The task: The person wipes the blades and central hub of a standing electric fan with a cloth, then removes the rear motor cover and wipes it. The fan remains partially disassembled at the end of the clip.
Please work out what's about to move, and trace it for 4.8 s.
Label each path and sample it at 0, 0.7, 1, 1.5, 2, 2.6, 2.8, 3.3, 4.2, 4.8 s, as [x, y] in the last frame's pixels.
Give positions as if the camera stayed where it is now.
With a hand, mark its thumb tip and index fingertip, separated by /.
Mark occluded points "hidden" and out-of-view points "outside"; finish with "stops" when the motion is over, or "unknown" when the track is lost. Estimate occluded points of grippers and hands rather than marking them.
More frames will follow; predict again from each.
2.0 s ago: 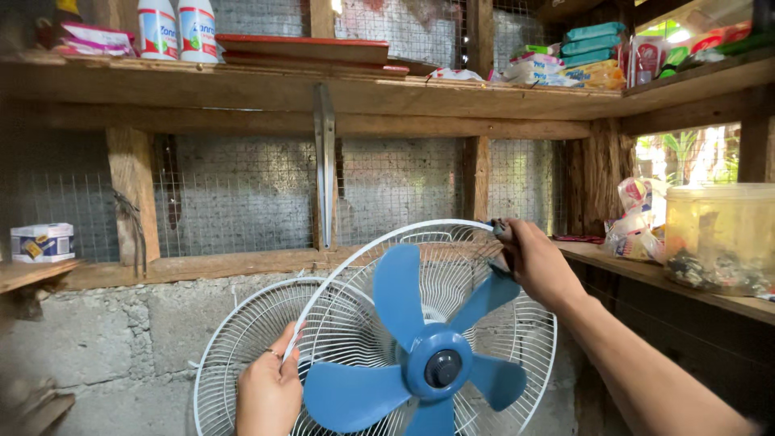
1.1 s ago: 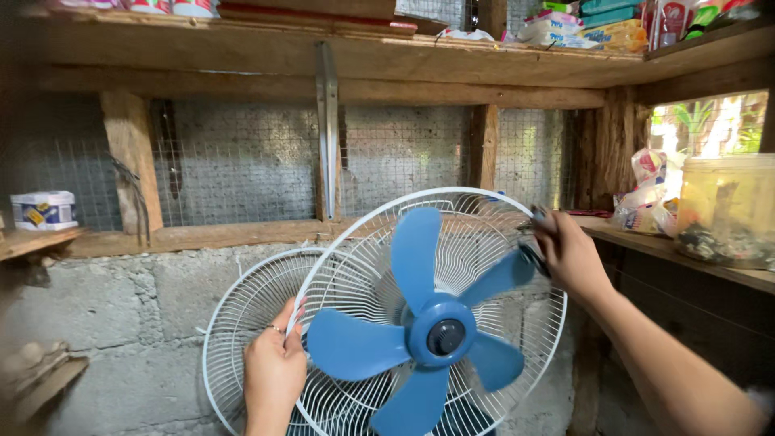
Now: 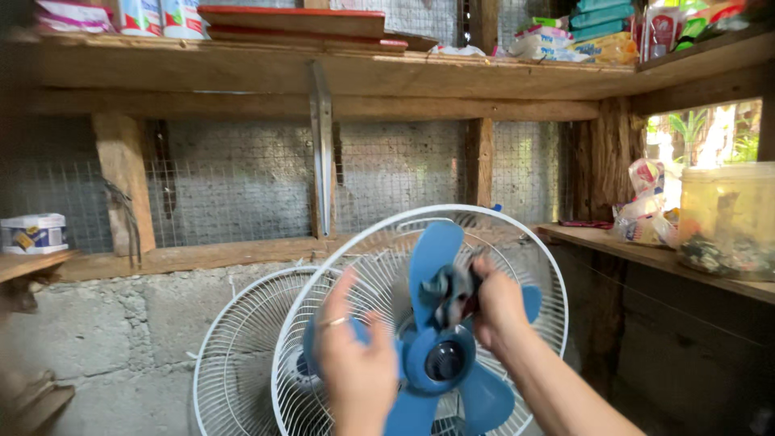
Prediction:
blue and white electric fan: [437, 360] [444, 358] [442, 359] [433, 356] [425, 351] [433, 363] [434, 364] [436, 364] [440, 346] [448, 337]
gray-brown and blue cloth: [452, 293] [438, 277] [436, 280] [496, 283] [441, 359] [471, 410] [497, 390] [494, 394] [496, 351] [577, 333]
left hand: [371, 318]/[347, 277] [422, 339]/[400, 322] [416, 343]/[398, 332] [392, 346]/[390, 339] [381, 350]/[376, 345] [375, 349]/[377, 341] [376, 349]/[376, 341] [301, 317]/[284, 304] [373, 350]/[375, 330] [392, 341]/[332, 325]
right hand: [479, 259]/[469, 262] [462, 226]/[449, 234] [476, 259]/[455, 249] [504, 264]/[509, 259] [422, 402]/[411, 377] outside/[451, 401] [506, 406]/[508, 369] [496, 393]/[496, 377] [494, 329]/[485, 316] [569, 319]/[569, 310]

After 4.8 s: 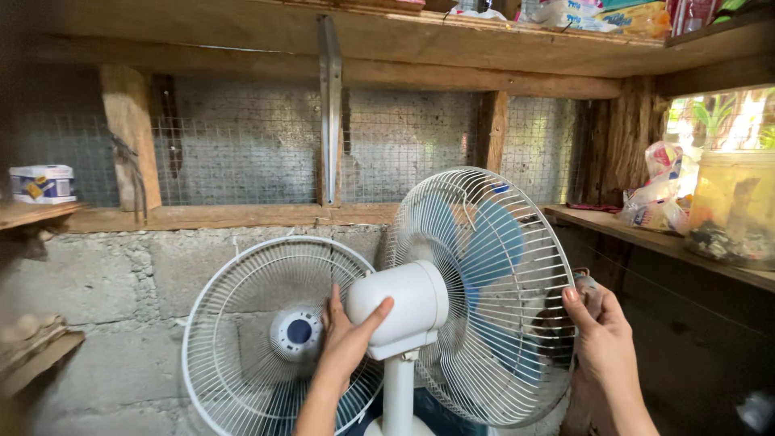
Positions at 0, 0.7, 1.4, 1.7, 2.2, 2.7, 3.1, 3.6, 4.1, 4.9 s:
blue and white electric fan: [446, 303] [440, 302] [456, 301] [446, 301] [457, 325] [456, 334] [479, 349] [448, 313] [415, 366] [415, 366]
round white wire fan grille: [297, 333] [297, 333] [301, 359] [288, 362] [292, 377] [297, 369] [292, 372] [289, 375] [272, 420] [281, 400]
gray-brown and blue cloth: [579, 305] [579, 296] [422, 377] [413, 377] [420, 403] [422, 405] [470, 423] outside [506, 425] [508, 348]
white plastic motor cover: [395, 305] [399, 306] [399, 306] [396, 304] [405, 331] [414, 335] [457, 352] [442, 346] [398, 381] [398, 381]
left hand: [390, 304]/[331, 286] [340, 309]/[314, 297] [312, 396]/[288, 385] outside [333, 418]/[319, 419] outside outside outside outside outside
right hand: [572, 290]/[573, 283] [565, 297]/[582, 275] [394, 377]/[425, 372] [379, 376]/[425, 379] [393, 391]/[422, 395] [401, 386]/[423, 386] [444, 410]/[454, 417] [427, 430]/outside [478, 386]/[519, 416] [503, 302]/[506, 317]

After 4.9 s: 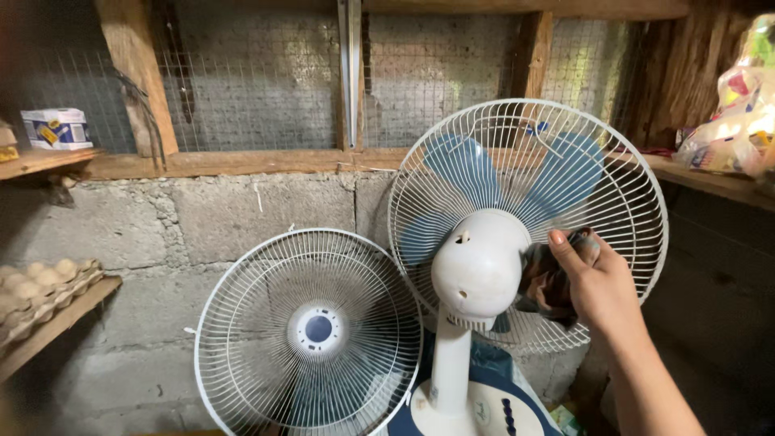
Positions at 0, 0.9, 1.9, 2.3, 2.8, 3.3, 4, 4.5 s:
blue and white electric fan: [494, 257] [495, 240] [478, 239] [490, 237] [496, 232] [490, 237] [506, 231] [506, 257]
round white wire fan grille: [317, 329] [321, 261] [412, 272] stops
gray-brown and blue cloth: [553, 279] [481, 276] [551, 309] [558, 306] [516, 241] [521, 291] [549, 268] [436, 331]
white plastic motor cover: [480, 266] [467, 258] [493, 262] [504, 256] [510, 260] [506, 256] [534, 260] [451, 247]
left hand: [221, 379]/[207, 377] [248, 232]/[253, 213] [312, 277]/[267, 259] [319, 243]/[287, 243] [480, 219]/[446, 226] [461, 249]/[438, 261] [480, 227]/[443, 246] [360, 236]/[379, 244]
right hand: [552, 232]/[552, 249] [446, 266]/[472, 242] [522, 282]/[515, 260] [525, 268]/[516, 251] [515, 206]/[529, 216] [503, 261]/[514, 254] [533, 241]/[528, 240] [414, 272]/[419, 246]

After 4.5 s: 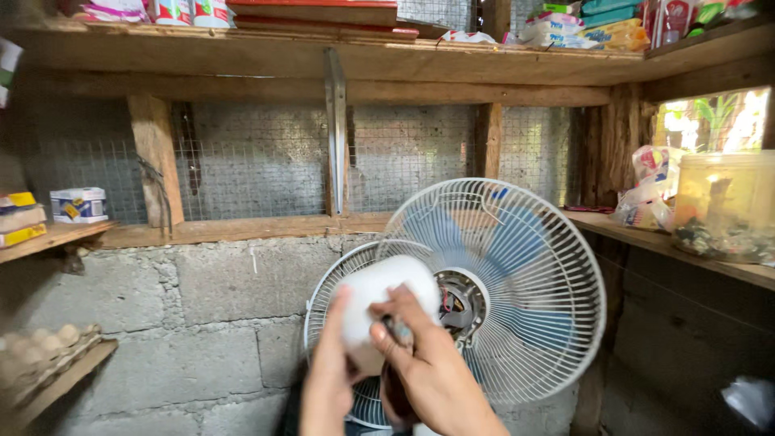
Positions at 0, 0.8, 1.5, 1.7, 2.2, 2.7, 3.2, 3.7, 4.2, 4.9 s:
gray-brown and blue cloth: [395, 369] [523, 343] [522, 346] [511, 351] [501, 330] [458, 313] [345, 371] [360, 362] [359, 352] [358, 335]
white plastic motor cover: [385, 303] [333, 326] [324, 325] [335, 325] [355, 349] [361, 339] [357, 310] [353, 315] [416, 332] [314, 320]
left hand: [339, 294]/[358, 299] [260, 335]/[314, 314] [299, 330]/[338, 313] [290, 330]/[337, 309] [277, 322]/[335, 306] [286, 315]/[329, 306] [286, 327]/[332, 310] [292, 340]/[338, 323] [340, 322]/[386, 312] [250, 344]/[310, 313]
right hand: [377, 322]/[382, 300] [552, 295]/[529, 303] [535, 295]/[518, 311] [522, 297]/[510, 315] [557, 281]/[525, 283] [498, 278]/[477, 289] [358, 378]/[343, 320] [361, 382]/[338, 343] [400, 323]/[388, 312] [372, 331]/[365, 315]

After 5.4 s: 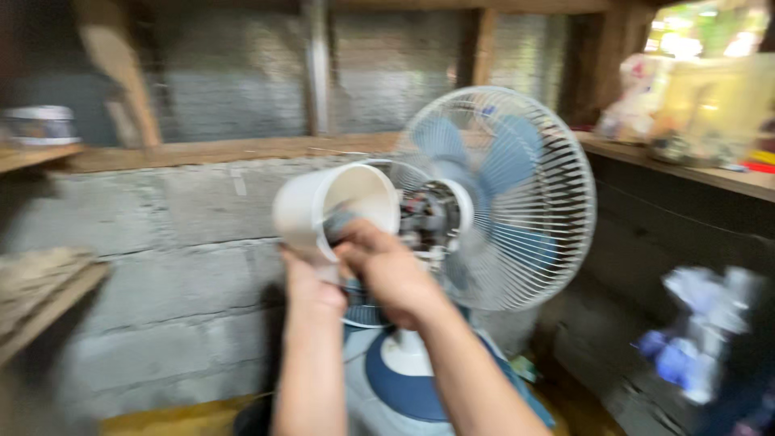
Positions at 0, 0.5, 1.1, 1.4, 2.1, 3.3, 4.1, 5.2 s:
gray-brown and blue cloth: [341, 230] [368, 232] [380, 241] [386, 245] hidden hidden hidden [422, 260]
white plastic motor cover: [335, 212] [321, 235] [391, 254] [344, 244] [417, 222] [395, 234] [419, 225] [394, 213]
left hand: [281, 239]/[322, 215] [283, 256]/[328, 226] [332, 259]/[369, 244] [301, 256]/[337, 231] [320, 233]/[362, 244] [351, 215]/[378, 212] [389, 208]/[399, 202] [354, 207]/[378, 200]
right hand: [342, 252]/[337, 239] [366, 223]/[356, 206] [383, 237]/[368, 237] [402, 224]/[386, 224] [382, 251]/[386, 226] [372, 269]/[358, 248] [398, 239]/[386, 222] [405, 220]/[394, 208]

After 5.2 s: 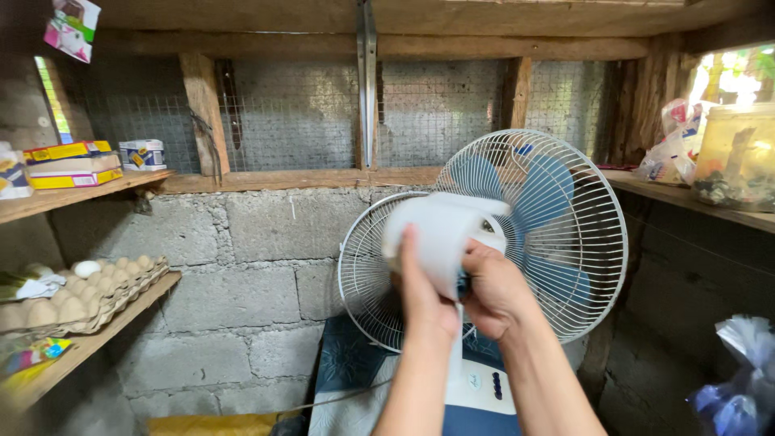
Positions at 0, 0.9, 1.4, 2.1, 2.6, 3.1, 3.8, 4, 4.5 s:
gray-brown and blue cloth: [463, 281] [406, 287] hidden hidden [413, 267] [458, 283] [425, 288] [434, 279] [426, 247]
white plastic motor cover: [438, 239] [394, 250] [458, 257] [433, 257] [384, 251] [436, 256] [405, 248] [395, 251] [379, 248]
left hand: [405, 231]/[424, 227] [331, 249]/[386, 242] [391, 242]/[429, 237] [365, 247]/[406, 235] [329, 249]/[369, 229] [378, 244]/[419, 234] [347, 241]/[383, 229] [342, 240]/[374, 229] [336, 239]/[346, 235]
right hand: [448, 245]/[438, 234] [414, 305]/[402, 287] [428, 243]/[425, 227] [401, 278]/[395, 262] [425, 258]/[407, 248] [454, 243]/[445, 231] [424, 250]/[411, 237] [438, 245]/[424, 235] [429, 228]/[423, 213]

